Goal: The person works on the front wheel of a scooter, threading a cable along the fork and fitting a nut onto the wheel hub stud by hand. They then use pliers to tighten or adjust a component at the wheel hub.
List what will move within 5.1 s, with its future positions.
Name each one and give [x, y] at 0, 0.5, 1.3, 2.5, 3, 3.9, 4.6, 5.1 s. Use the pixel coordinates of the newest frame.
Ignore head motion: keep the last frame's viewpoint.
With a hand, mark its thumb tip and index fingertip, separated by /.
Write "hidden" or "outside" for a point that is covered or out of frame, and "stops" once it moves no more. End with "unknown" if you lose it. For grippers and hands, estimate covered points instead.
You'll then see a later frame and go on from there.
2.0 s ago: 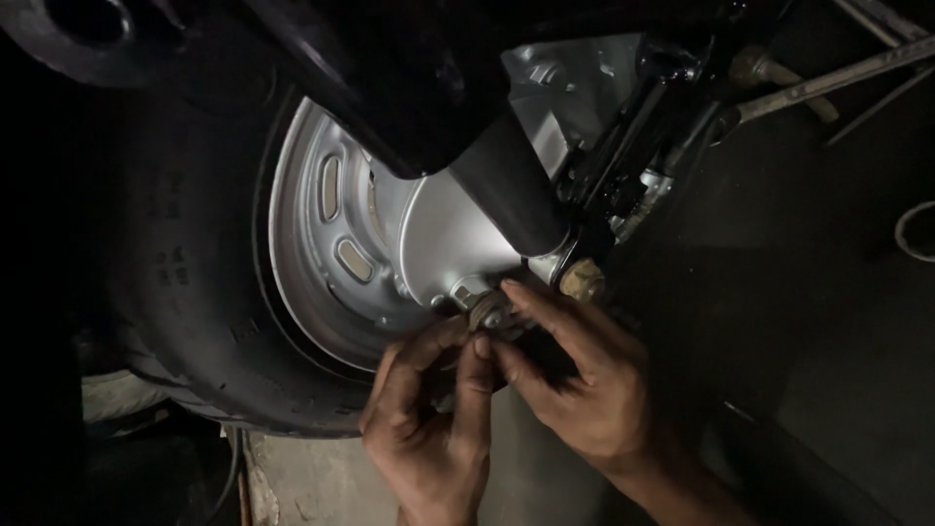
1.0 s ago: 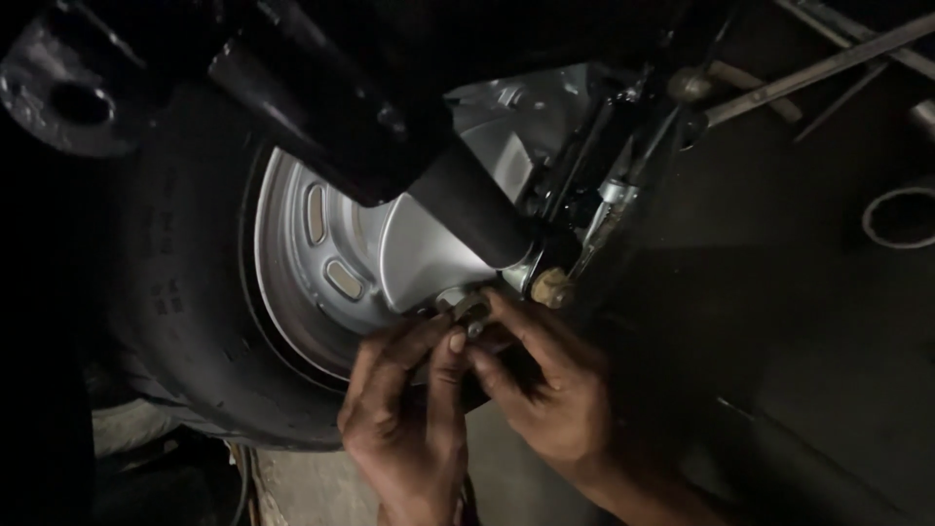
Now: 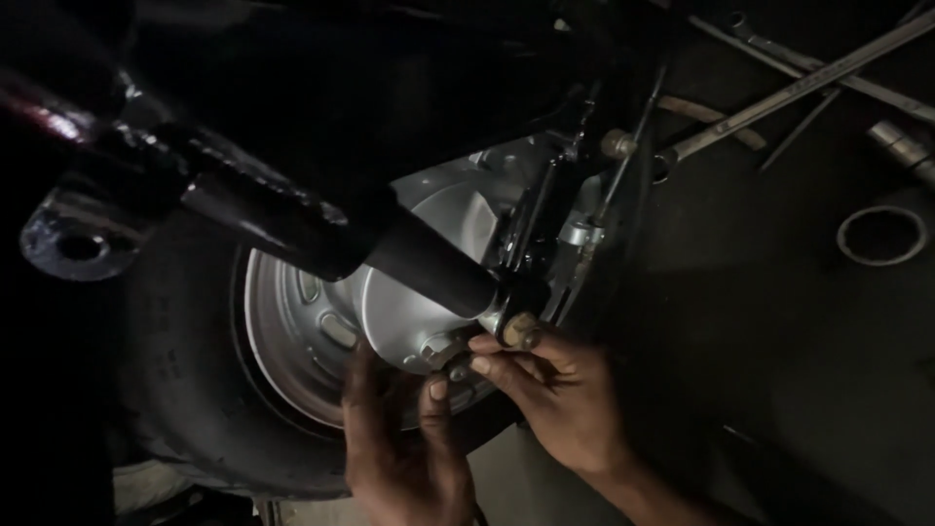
metal hub nut: [451, 358] [444, 364] hidden hidden [344, 422] [336, 421] [325, 427] [318, 444]
left hand: [433, 379]/[362, 340] [421, 386]/[354, 346] [264, 498]/[207, 437] [365, 451]/[401, 433] [342, 433]/[385, 415] [335, 444]/[366, 430] [333, 448]/[365, 444] [334, 463]/[360, 446]
right hand: [488, 366]/[481, 347] [476, 369]/[472, 341] outside/[404, 456] [375, 516]/[371, 459] [312, 430]/[335, 409] [324, 438]/[333, 401] [303, 447]/[317, 409] [287, 482]/[304, 428]

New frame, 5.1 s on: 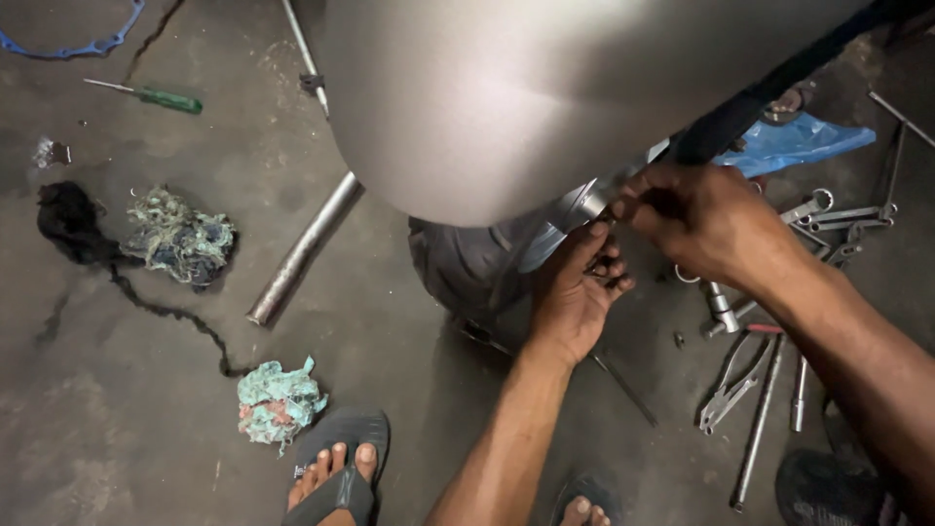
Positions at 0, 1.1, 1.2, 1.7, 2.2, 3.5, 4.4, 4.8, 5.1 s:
metal hub nut: [609, 213] [601, 214] [600, 210] [603, 218] [607, 220] [619, 229] [611, 208] [619, 197] [624, 198]
scooter wheel with black tire: [519, 241] [519, 241] [519, 241] [519, 241] [519, 241] [519, 241] [519, 241] [519, 241] [522, 206]
left hand: [598, 235]/[600, 237] [607, 230]/[604, 230] [606, 232]/[607, 226] [609, 234]/[606, 228] [610, 239]/[602, 240] [619, 235]/[622, 229] [607, 232]/[602, 216] [625, 242]/[621, 219] [544, 181]/[481, 151]
right hand: [634, 213]/[629, 193] [617, 215]/[602, 193] [617, 214]/[603, 188] [628, 227]/[610, 199] [640, 236]/[625, 210] [643, 251]/[633, 216] [618, 228]/[635, 198] stops

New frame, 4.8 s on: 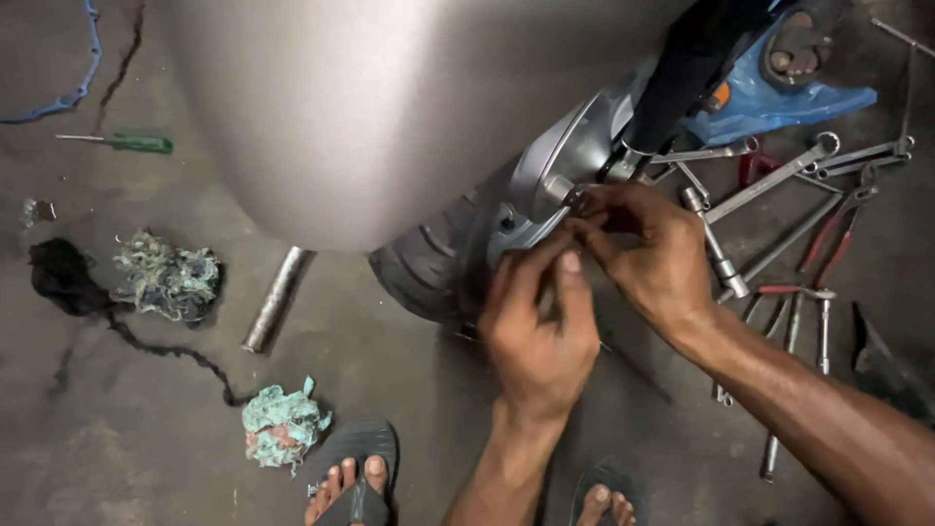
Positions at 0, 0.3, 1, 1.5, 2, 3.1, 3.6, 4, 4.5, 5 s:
metal hub nut: [574, 199] [580, 198] [579, 200] [587, 189] [616, 179] [615, 185] [616, 186] [609, 190] stops
scooter wheel with black tire: [497, 215] [504, 206] [504, 213] [556, 150] stops
left hand: [562, 257]/[557, 233] [446, 217]/[379, 194] [461, 226]/[395, 201] [534, 244]/[493, 227] [619, 204]/[610, 188] [609, 202]/[606, 199] [605, 203]/[596, 199] [603, 204]/[596, 197] [604, 201]/[596, 196] [598, 209]/[594, 202]
right hand: [580, 229]/[590, 193] [582, 227]/[589, 199] [583, 225]/[590, 196] [581, 229]/[599, 177] [638, 194]/[622, 174] [630, 187]/[620, 178] [630, 182]/[621, 172] [626, 188]/[618, 179] [632, 185]/[626, 168] [623, 188]/[622, 177]

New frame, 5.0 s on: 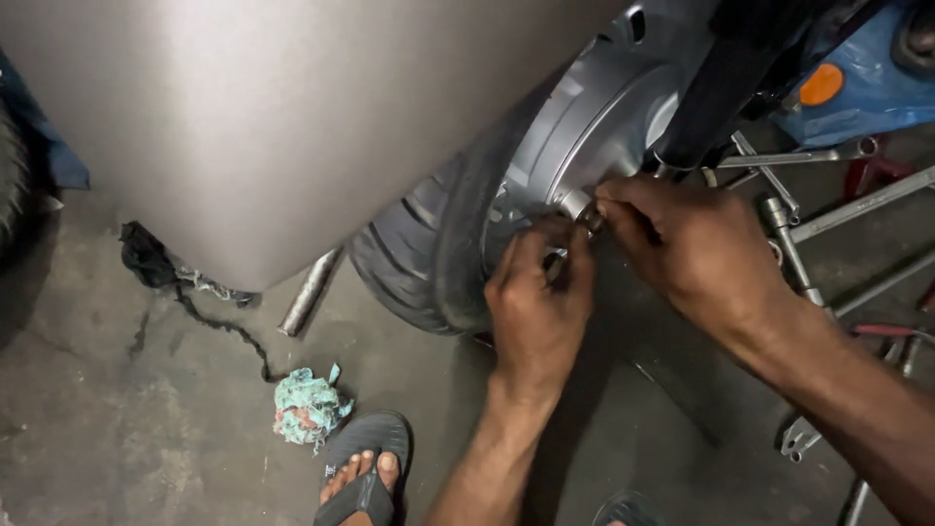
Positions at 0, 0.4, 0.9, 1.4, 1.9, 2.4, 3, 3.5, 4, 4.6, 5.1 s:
metal hub nut: [592, 216] [585, 213] [586, 211] [585, 214] hidden hidden hidden hidden [568, 201] [540, 188] [540, 188]
silver pliers: [821, 415] [821, 415] [821, 415] [821, 415] [821, 415] [821, 415] [821, 415] [821, 415] [821, 415] [821, 415] [811, 396]
left hand: [579, 237]/[573, 228] [577, 234]/[564, 222] [575, 235]/[570, 228] [568, 241]/[564, 213] [573, 248]/[579, 207] [571, 255]/[579, 207] [567, 261]/[564, 208] [565, 251]/[583, 206] [555, 234]/[569, 192] [542, 301]/[528, 267] [573, 352]/[569, 330]
right hand: [606, 214]/[607, 200] [611, 224]/[600, 200] [605, 213]/[598, 203] [603, 228]/[595, 199] [584, 240]/[586, 213] [588, 244]/[592, 217] [577, 223]/[588, 203] [569, 241]/[570, 226] [609, 256]/[619, 256] [839, 438]/[802, 377] [855, 397]/[825, 356]

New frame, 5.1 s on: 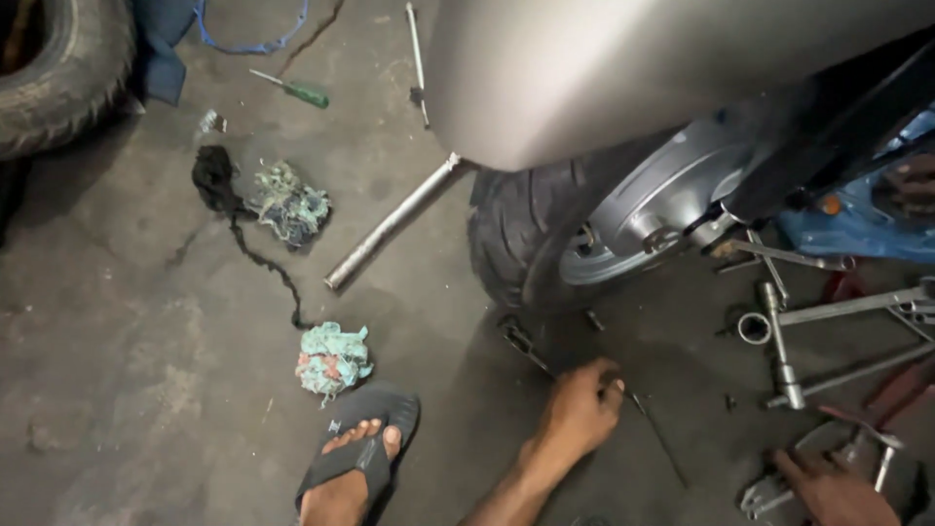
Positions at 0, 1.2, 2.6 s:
silver pliers: [796, 470] [718, 412] [722, 352]
left hand: [617, 382]/[612, 364] [692, 366]/[676, 357] [687, 288]/[691, 300]
right hand: [804, 493]/[785, 453] [709, 430]/[710, 384] [783, 407]/[719, 374]

